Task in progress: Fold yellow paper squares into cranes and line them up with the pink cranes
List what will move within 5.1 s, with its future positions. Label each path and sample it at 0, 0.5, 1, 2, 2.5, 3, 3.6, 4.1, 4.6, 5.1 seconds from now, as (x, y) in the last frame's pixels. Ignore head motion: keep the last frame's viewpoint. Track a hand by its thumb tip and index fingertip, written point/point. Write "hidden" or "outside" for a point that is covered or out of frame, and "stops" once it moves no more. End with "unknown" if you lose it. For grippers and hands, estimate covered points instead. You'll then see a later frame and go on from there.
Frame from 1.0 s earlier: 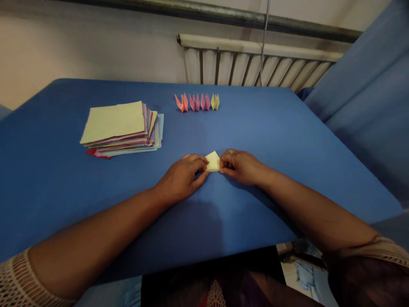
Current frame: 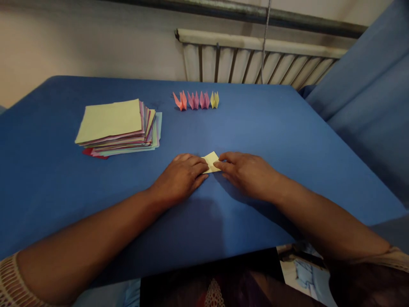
folded yellow origami paper: (212, 162) (214, 162) (214, 162) (207, 175) (206, 176) (204, 173) (206, 172) (207, 172) (207, 177) (205, 175)
left hand: (208, 176)/(210, 171) (210, 183)/(215, 175) (205, 175)/(207, 174) (200, 180)/(203, 178) (200, 186)/(200, 180) (200, 188)/(199, 183) (195, 180)/(198, 177) (200, 181)/(205, 178) (199, 171)/(200, 171) (202, 174)/(198, 156)
right hand: (225, 175)/(216, 170) (229, 184)/(223, 176) (224, 159)/(211, 152) (220, 183)/(209, 176) (222, 183)/(210, 179) (212, 181)/(212, 182) (212, 174)/(216, 176) (213, 174)/(203, 166) (213, 182)/(209, 175) (210, 193)/(200, 183)

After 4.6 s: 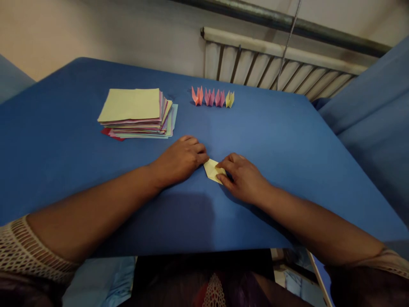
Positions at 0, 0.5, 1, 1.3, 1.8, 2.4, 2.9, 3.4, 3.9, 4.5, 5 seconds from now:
left hand: (207, 163)/(207, 164) (209, 167)/(207, 149) (207, 160)/(206, 149) (210, 178)/(212, 173) (210, 177)/(212, 170) (211, 175)/(211, 172) (211, 174)/(210, 174) (206, 166)/(203, 168) (209, 172)/(216, 167) (204, 191)/(209, 172) (206, 195)/(212, 170)
right hand: (219, 176)/(216, 169) (215, 187)/(206, 175) (216, 185)/(206, 174) (223, 172)/(211, 170) (218, 175)/(215, 169) (216, 176)/(216, 170) (217, 176)/(216, 170) (220, 165)/(222, 168) (221, 168)/(216, 169) (223, 175)/(214, 164) (222, 174)/(216, 166)

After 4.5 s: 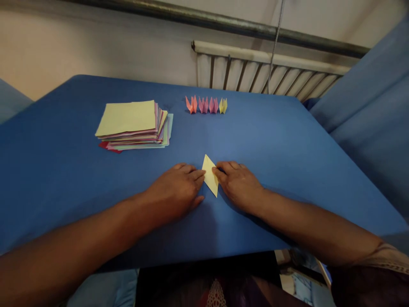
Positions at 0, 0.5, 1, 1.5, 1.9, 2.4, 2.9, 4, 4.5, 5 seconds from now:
folded yellow origami paper: (210, 176) (211, 176) (211, 176) (210, 175) (209, 168) (213, 161) (209, 163) (211, 159) stops
left hand: (203, 197)/(208, 178) (206, 201)/(211, 176) (207, 200)/(211, 177) (212, 175)/(205, 165) (206, 168)/(208, 171) (210, 163)/(207, 151) (208, 162)/(206, 161) (206, 162)/(207, 153) stops
right hand: (221, 180)/(212, 170) (220, 179)/(214, 172) (220, 184)/(211, 172) (218, 172)/(218, 168) (218, 161)/(221, 148) (219, 159)/(222, 158) (214, 168)/(218, 165) (221, 159)/(216, 164) (229, 147)/(220, 157) (228, 147)/(220, 158)

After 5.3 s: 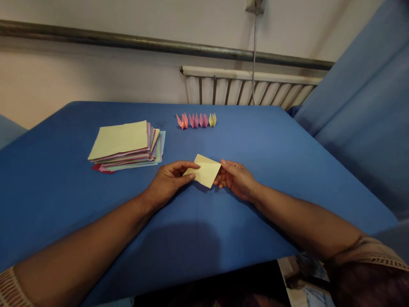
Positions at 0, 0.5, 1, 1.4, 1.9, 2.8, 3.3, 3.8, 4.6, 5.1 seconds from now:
folded yellow origami paper: (205, 171) (204, 174) (209, 183) (209, 185) (206, 185) (206, 181) (206, 181) (204, 184) (204, 187) (206, 181)
left hand: (198, 177)/(198, 168) (199, 176)/(199, 171) (205, 182)/(206, 173) (215, 194)/(204, 183) (202, 186)/(200, 186) (198, 180)/(191, 183) (198, 180)/(196, 179) (199, 181)/(198, 179) stops
right hand: (219, 160)/(213, 169) (219, 165)/(214, 164) (209, 179)/(215, 178) (212, 180)/(216, 179) (212, 179)/(214, 173) (212, 177)/(211, 171) (210, 183)/(205, 168) (209, 187)/(205, 174) (210, 187)/(204, 178) (215, 178)/(209, 174)

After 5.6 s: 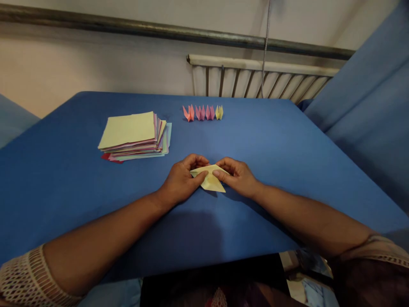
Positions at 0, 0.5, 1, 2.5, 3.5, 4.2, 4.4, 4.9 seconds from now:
folded yellow origami paper: (210, 177) (210, 177) (210, 177) (216, 179) (212, 175) (210, 175) (211, 175) (210, 192)
left hand: (208, 173)/(208, 165) (207, 170)/(205, 162) (207, 168)/(205, 162) (217, 179)/(215, 174) (214, 174)/(212, 171) (214, 174)/(211, 169) (214, 172)/(212, 171) (221, 184)/(217, 185)
right hand: (213, 174)/(213, 170) (211, 180)/(212, 172) (214, 171)/(215, 175) (216, 166)/(217, 172) (218, 172)/(221, 171) (212, 174)/(221, 179) (211, 176)/(221, 180) (212, 175)/(217, 177)

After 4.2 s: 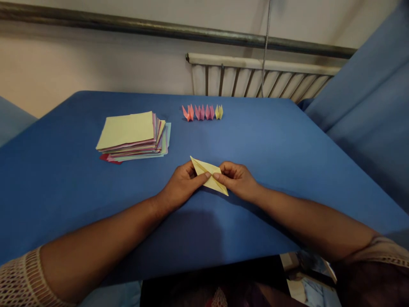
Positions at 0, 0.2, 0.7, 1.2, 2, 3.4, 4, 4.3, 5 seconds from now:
folded yellow origami paper: (210, 176) (211, 176) (211, 193) (212, 192) (209, 176) (212, 173) stops
left hand: (214, 174)/(211, 170) (214, 173)/(212, 171) (221, 186)/(217, 186) (223, 192)/(220, 189) (214, 177)/(207, 171) (203, 165)/(204, 173) (198, 163)/(204, 167) (192, 157)/(202, 163) (207, 167)/(203, 178)
right hand: (212, 175)/(221, 180) (211, 176)/(221, 180) (212, 176)/(217, 177) (217, 171)/(223, 173) (211, 180)/(217, 188) (213, 175)/(218, 183) (214, 172)/(217, 179) (215, 170)/(219, 179) (218, 165)/(223, 174)

